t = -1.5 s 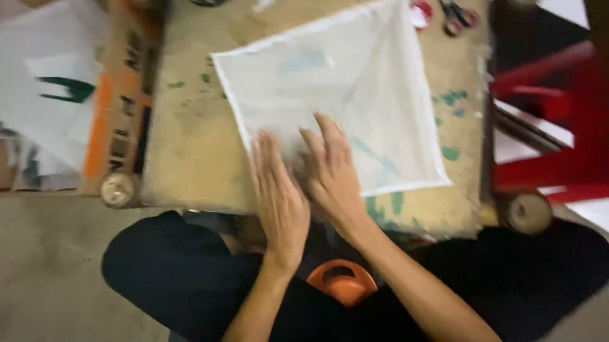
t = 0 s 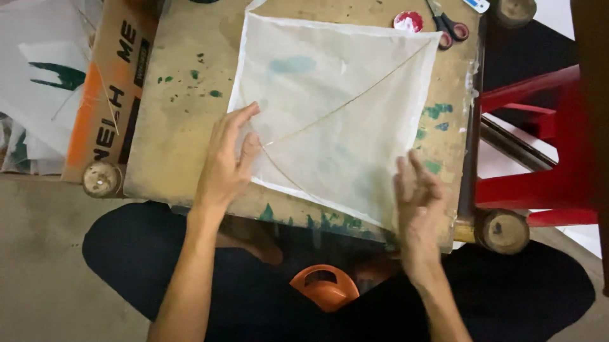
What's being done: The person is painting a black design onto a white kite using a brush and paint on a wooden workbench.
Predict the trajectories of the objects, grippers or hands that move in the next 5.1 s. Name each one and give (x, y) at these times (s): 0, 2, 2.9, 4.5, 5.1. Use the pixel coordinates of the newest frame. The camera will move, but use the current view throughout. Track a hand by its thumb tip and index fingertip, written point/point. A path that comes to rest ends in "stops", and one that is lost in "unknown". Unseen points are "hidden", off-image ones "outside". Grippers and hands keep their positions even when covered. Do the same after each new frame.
white diamond kite: (330, 119) (351, 116) (350, 115) (353, 117) (356, 112)
left hand: (257, 134)/(256, 106) (317, 182)/(316, 137) (347, 187)/(342, 141) (358, 193)/(351, 149) (357, 191)/(349, 150)
right hand: (421, 211)/(421, 173) (376, 180)/(374, 149) (501, 168)/(495, 126) (373, 182)/(374, 148) (522, 127)/(522, 99)

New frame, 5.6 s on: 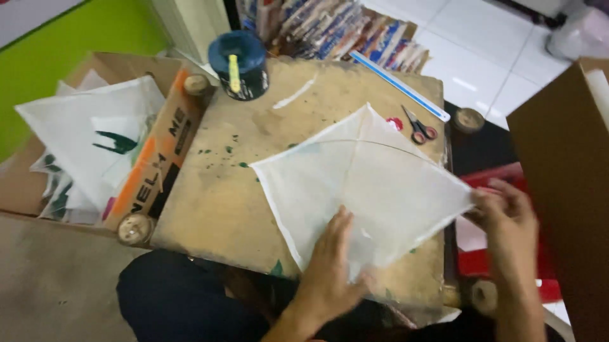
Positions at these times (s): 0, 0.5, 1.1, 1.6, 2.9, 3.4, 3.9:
white diamond kite: (357, 190) (356, 165) (329, 225) (332, 219) stops
left hand: (376, 269)/(351, 216) (390, 300)/(352, 237) (292, 257)/(282, 228) (298, 262)/(285, 228) (274, 261)/(257, 229) (272, 259)/(254, 228) (299, 243)/(289, 213)

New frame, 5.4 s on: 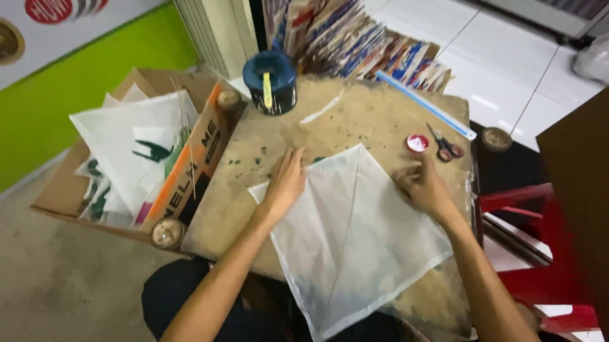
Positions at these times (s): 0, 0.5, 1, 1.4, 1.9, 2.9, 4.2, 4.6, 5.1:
white diamond kite: (344, 236) (336, 210) stops
black paint can: (273, 91) (273, 91) (273, 91) (274, 87) (272, 78) (278, 114) (295, 117) (292, 116) (279, 113)
round blue paint can lid: (269, 71) (269, 71) (269, 71) (271, 69) (271, 66) (280, 103) (289, 101) (287, 93) (225, 94)
yellow-handled paintbrush: (266, 84) (266, 84) (266, 84) (268, 81) (269, 80) (279, 123) (326, 88) (325, 88) (331, 69)
left hand: (305, 172)/(304, 148) (315, 184)/(314, 158) (264, 115)/(255, 89) (277, 105)/(242, 49) (280, 96)/(237, 47) (280, 137)/(250, 76) (310, 123)/(281, 68) (309, 108)/(275, 71) (208, 77)/(214, 90)
right hand: (398, 180)/(409, 158) (339, 207)/(361, 173) (323, 138)/(319, 107) (287, 107)/(297, 58) (277, 102)/(308, 51) (290, 144)/(269, 129) (336, 88)/(329, 86) (334, 88)/(328, 84) (345, 71)/(337, 74)

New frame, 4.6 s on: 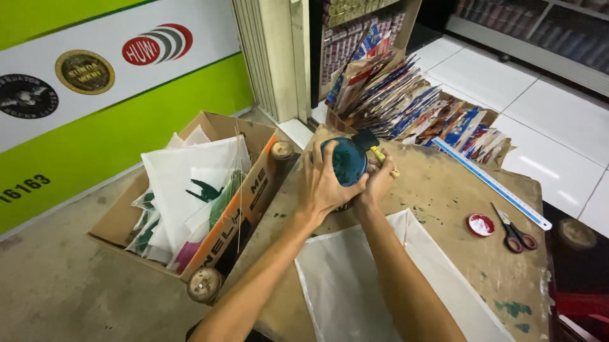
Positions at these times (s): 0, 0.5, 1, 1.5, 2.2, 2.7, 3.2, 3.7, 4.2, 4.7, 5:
round blue paint can lid: (343, 161) (281, 157) (283, 182) (271, 184) (271, 187) (270, 189) (268, 185) (296, 183) (414, 178) (406, 179) (406, 179)
yellow-handled paintbrush: (378, 154) (389, 140) (343, 158) (361, 150) (343, 160) (357, 154) (299, 160) (349, 161) (504, 188) (518, 245) (524, 285)
left hand: (366, 181)/(335, 141) (272, 145)/(271, 152) (258, 165)/(277, 167) (243, 171)/(271, 168) (242, 174)/(268, 174) (241, 177)/(267, 173) (233, 178)/(264, 165) (258, 168)/(295, 158) (380, 154)/(405, 165) (382, 164)/(373, 177) (387, 160)/(365, 175)
right hand: (387, 156)/(381, 150) (405, 144)/(394, 145) (334, 159)/(347, 164) (370, 136)/(362, 154) (338, 162)/(350, 170) (365, 138)/(359, 164) (307, 143)/(306, 171) (363, 142)/(351, 158) (515, 182)/(505, 182) (534, 239)/(517, 237) (538, 277)/(523, 281)

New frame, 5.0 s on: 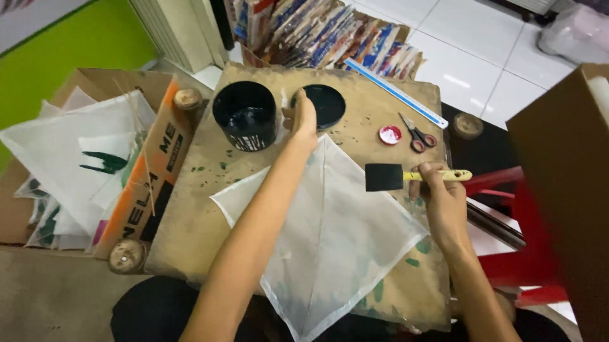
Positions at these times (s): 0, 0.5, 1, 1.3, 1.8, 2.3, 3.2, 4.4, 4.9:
yellow-handled paintbrush: (416, 176) (457, 230) (434, 254) (418, 243) (412, 241) (409, 239) (379, 244) (338, 104) (239, 90)
left hand: (297, 90)/(284, 112) (318, 123)/(300, 116) (350, 252)/(361, 203) (350, 256)/(355, 199) (350, 255)/(354, 197) (349, 256)/(353, 196) (348, 268)/(352, 196) (345, 251)/(341, 189) (342, 247)/(341, 189)
right hand: (426, 166)/(415, 173) (461, 225)/(460, 230) (433, 252)/(437, 256) (414, 243)/(421, 248) (409, 242)/(414, 245) (406, 239)/(410, 244) (374, 249)/(381, 250) (335, 104)/(338, 109) (239, 97)/(253, 97)

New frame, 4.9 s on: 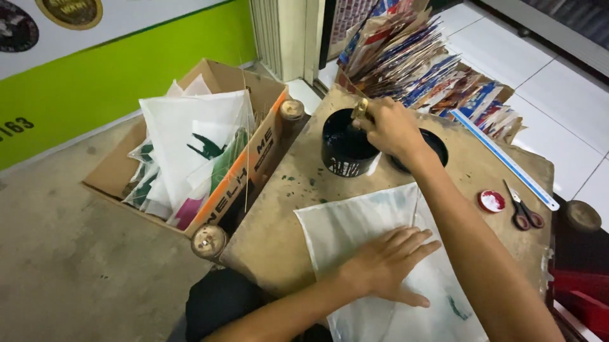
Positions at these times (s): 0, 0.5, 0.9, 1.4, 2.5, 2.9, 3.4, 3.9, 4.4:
yellow-handled paintbrush: (359, 116) (354, 126) (383, 112) (507, 220) (500, 317) (490, 333) outside (543, 245) (503, 199)
left hand: (426, 306)/(437, 244) (426, 305)/(435, 243) (426, 307)/(437, 246) (427, 316)/(439, 256) (434, 335)/(442, 265) (429, 330)/(444, 265) (431, 332)/(445, 266) (384, 191)/(337, 150) (371, 181)/(323, 127)
right hand: (357, 123)/(369, 126) (360, 135)/(364, 140) (381, 110)/(382, 120) (517, 217)/(510, 219) (492, 306)/(500, 321) (489, 332)/outside outside (554, 244)/(558, 246) (505, 199)/(512, 197)

